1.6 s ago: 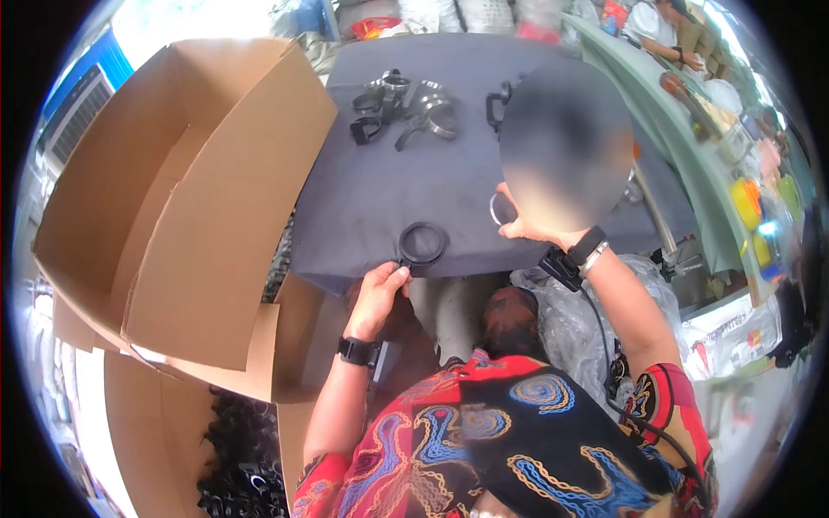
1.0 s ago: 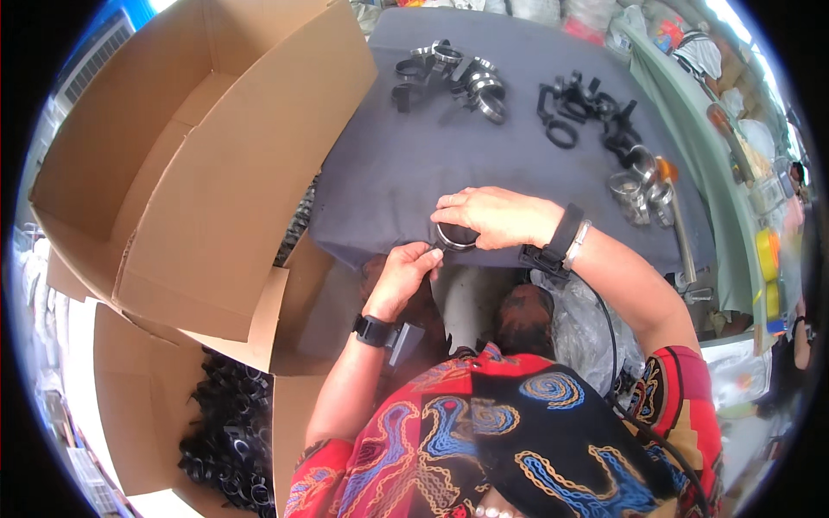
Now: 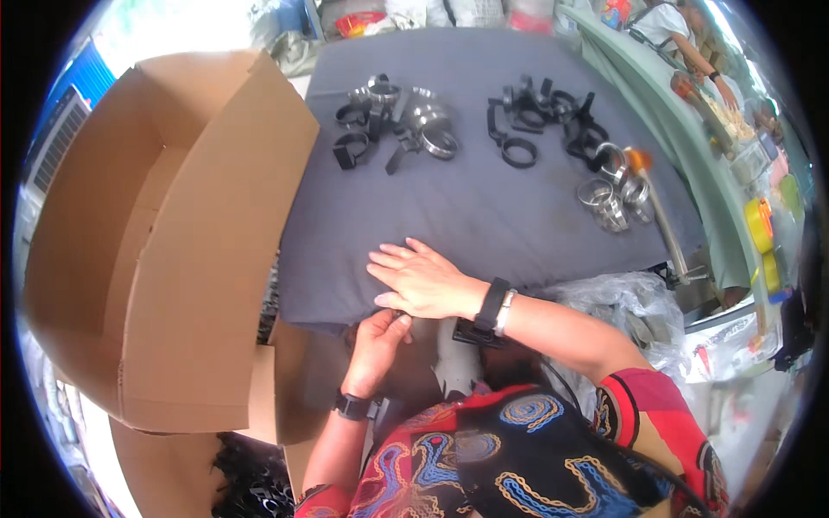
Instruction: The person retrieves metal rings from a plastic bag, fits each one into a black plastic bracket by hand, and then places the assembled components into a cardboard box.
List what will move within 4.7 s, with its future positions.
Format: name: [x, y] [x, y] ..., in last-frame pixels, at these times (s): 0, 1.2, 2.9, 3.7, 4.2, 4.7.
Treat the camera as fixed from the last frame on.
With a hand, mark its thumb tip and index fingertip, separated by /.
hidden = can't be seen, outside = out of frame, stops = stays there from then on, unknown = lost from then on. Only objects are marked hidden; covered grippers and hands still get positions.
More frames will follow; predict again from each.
black plastic ring bracket: hidden hidden [427, 275] [411, 274] [407, 279] [404, 287]
shiny metal ring: hidden hidden [429, 283] [482, 239] [484, 252] [403, 281]
shiny metal ring: hidden hidden [529, 224] [551, 226] stops
left hand: [405, 319]/[410, 332] [489, 263]/[487, 236] [396, 285]/[410, 298] [404, 308]/[390, 301] [407, 313]/[408, 314] [412, 315]/[412, 315]
right hand: [385, 297]/[375, 262] [534, 222]/[519, 223] [515, 246]/[524, 243] [480, 264]/[491, 252] [494, 272]/[464, 235] [430, 291]/[386, 272]

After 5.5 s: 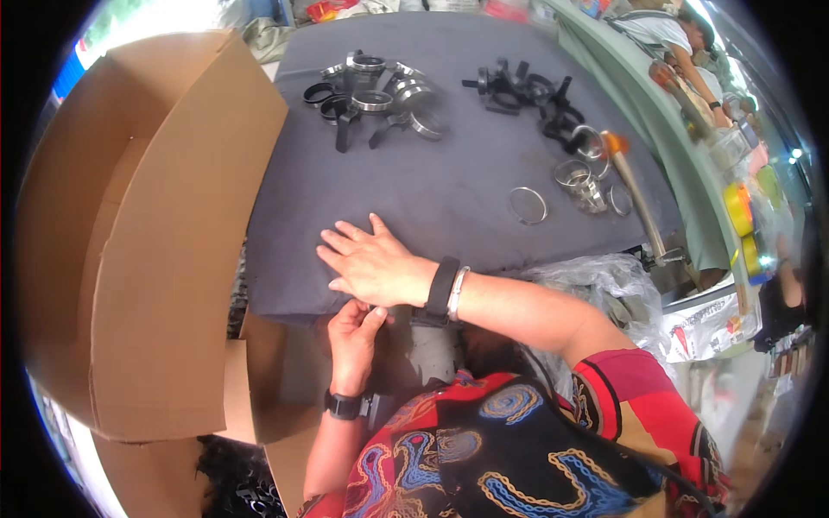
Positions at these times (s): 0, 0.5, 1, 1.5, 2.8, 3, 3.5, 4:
black plastic ring bracket: [376, 238] [378, 210] [404, 130] stops
shiny metal ring: [376, 234] [378, 207] [405, 130] stops
shiny metal ring: [527, 205] [527, 205] [527, 205] [527, 205] [523, 201] [508, 194] [505, 212] [486, 236]
left hand: [383, 309]/[382, 305] [358, 247]/[358, 253] [378, 151]/[372, 152] [367, 174]/[352, 143] [361, 286]/[373, 307] [369, 293]/[381, 309] stops
right hand: [335, 285]/[325, 248] [439, 153]/[440, 142] [504, 118]/[504, 115] [499, 105]/[498, 106] [520, 221]/[527, 205] [513, 208]/[513, 202] [519, 220]/[522, 187] [500, 239]/[473, 211]

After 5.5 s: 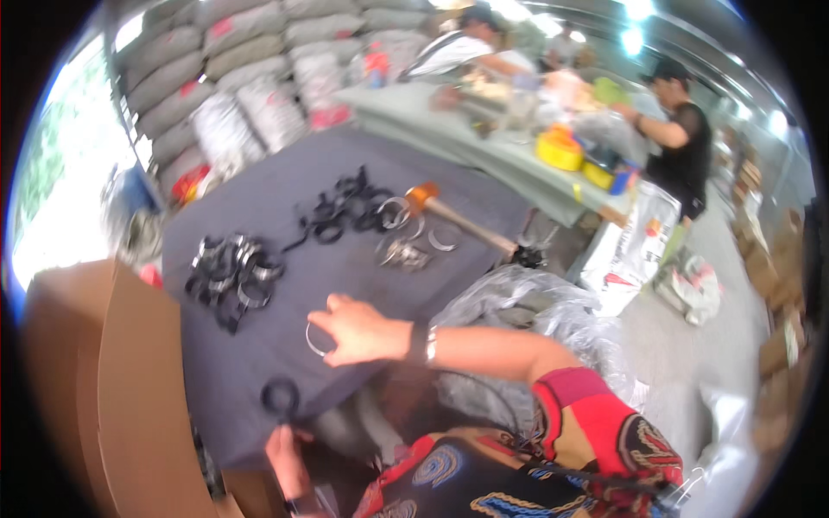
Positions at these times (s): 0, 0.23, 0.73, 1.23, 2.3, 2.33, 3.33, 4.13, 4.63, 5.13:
black plastic ring bracket: [280, 396] [282, 392] [272, 401] [289, 391] [285, 397] [286, 396] [282, 399] [274, 386] [267, 376] [243, 264]
shiny metal ring: [323, 337] [344, 323] [333, 335] [362, 321] [350, 332] [352, 331] [282, 394] [275, 382] [270, 373] [243, 264]
left hand: [285, 426]/[299, 434] [284, 420]/[295, 427] [282, 432]/[294, 437] [304, 407]/[318, 414] [296, 423]/[307, 429] [296, 422]/[307, 428] [299, 413]/[313, 421] [297, 416]/[311, 421] [258, 416]/[256, 405] outside
right hand: [335, 355]/[318, 319] [346, 339]/[350, 313] [352, 345]/[320, 332] [385, 321]/[346, 319] [372, 328]/[339, 326] [373, 327]/[341, 325] [309, 387]/[269, 387] [269, 407]/[248, 380] [290, 387]/[262, 367] [250, 256]/[257, 237]

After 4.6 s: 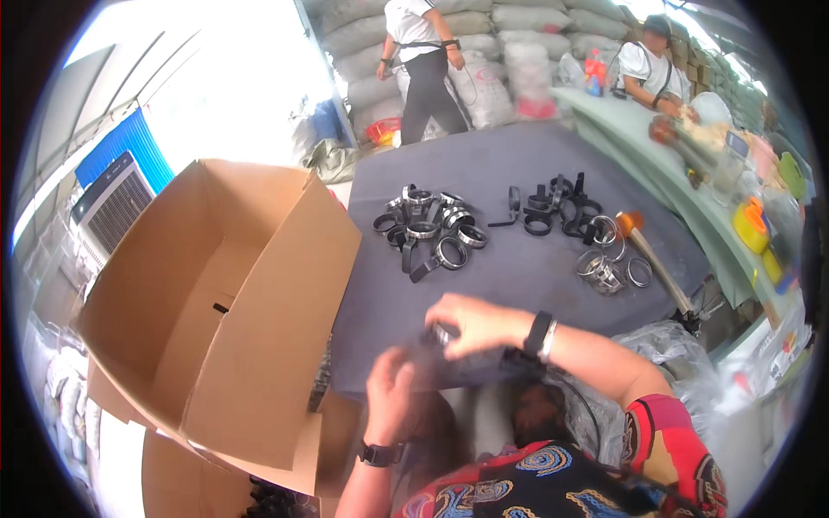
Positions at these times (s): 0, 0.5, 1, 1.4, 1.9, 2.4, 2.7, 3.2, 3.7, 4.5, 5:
black plastic ring bracket: [440, 337] [446, 226] [440, 229] stops
shiny metal ring: [443, 334] [446, 226] [440, 229] stops
black plastic ring bracket: [513, 203] [513, 203] [506, 205] [518, 185] [491, 289] [498, 288] [475, 353] [477, 359] [469, 354] [461, 349] [457, 361]
left hand: [405, 367]/[407, 356] outside [357, 444]/[432, 447] [404, 366]/[391, 339] [190, 417]/[104, 269] [225, 382]/[131, 258] [423, 357]/[404, 317] [450, 377]/[448, 388] [440, 380]/[444, 391] [439, 378]/[442, 389] [463, 373]/[466, 385]
right hand: [450, 353]/[431, 326] [450, 221]/[461, 206] [518, 197]/[513, 194] [533, 191]/[533, 186] [519, 302]/[521, 282] [525, 309]/[528, 291] [494, 329]/[492, 330] [479, 334]/[474, 337] [612, 277]/[616, 272] [606, 242]/[617, 238] [618, 222]/[621, 219]

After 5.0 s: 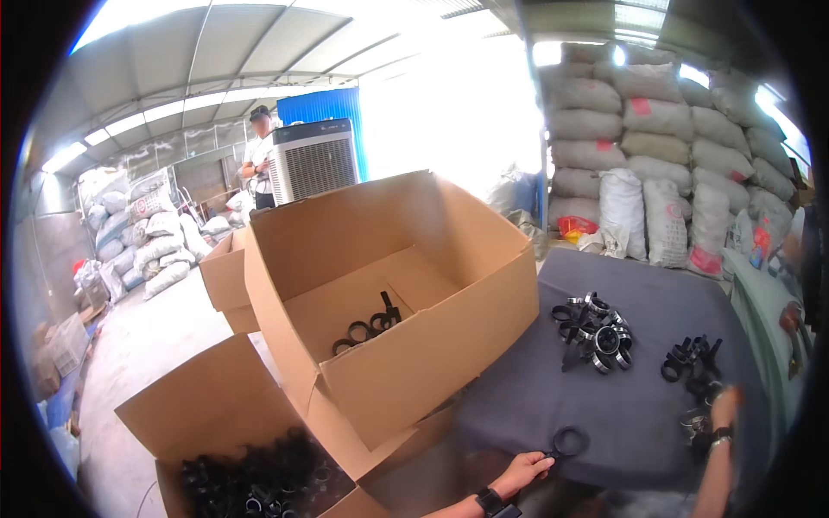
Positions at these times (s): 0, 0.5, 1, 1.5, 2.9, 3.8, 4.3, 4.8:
shiny metal ring: hidden [627, 440] [630, 452] [620, 442] [617, 449] [591, 429] [563, 433] [563, 434]
right hand: [725, 394]/[728, 392] [635, 427]/[627, 427] [644, 445]/[639, 443] [620, 449]/[630, 430] [603, 466]/[622, 436] [595, 452]/[591, 417] [570, 454]/[553, 427] [548, 446]/[552, 423]

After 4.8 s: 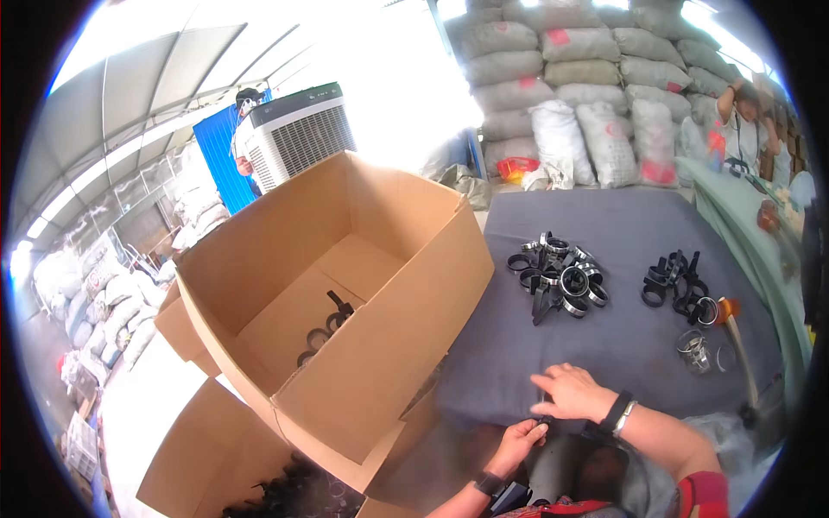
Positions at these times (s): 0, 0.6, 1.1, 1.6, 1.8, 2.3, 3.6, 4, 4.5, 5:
black plastic ring bracket: [549, 404] [555, 405] [560, 406] [597, 267] [593, 270] [617, 267] stops
shiny metal ring: [552, 395] [557, 400] [562, 404] [597, 267] [594, 270] [618, 269] stops
black plastic ring bracket: [653, 295] [653, 295] [653, 295] [653, 295] [653, 295] [651, 292] hidden [569, 358] stops
black plastic ring bracket: hidden hidden hidden hidden hidden hidden [655, 294] [655, 294] [654, 278] [639, 322]
left hand: [545, 426]/[547, 435] [545, 434]/[545, 443] [536, 413]/[542, 420] [539, 380]/[536, 383] [536, 380]/[533, 384] [539, 381]/[536, 385] [565, 406]/[562, 416] [551, 381]/[530, 393] [554, 385]/[535, 396] [549, 379]/[536, 392]
right hand: [540, 409]/[538, 383] [530, 408]/[534, 382] [564, 418]/[550, 390] [592, 272]/[606, 258] [585, 275]/[592, 263] [658, 288]/[659, 283] [568, 403]/[570, 397] [628, 327]/[626, 319] [653, 285]/[657, 277] [633, 344]/[636, 335]

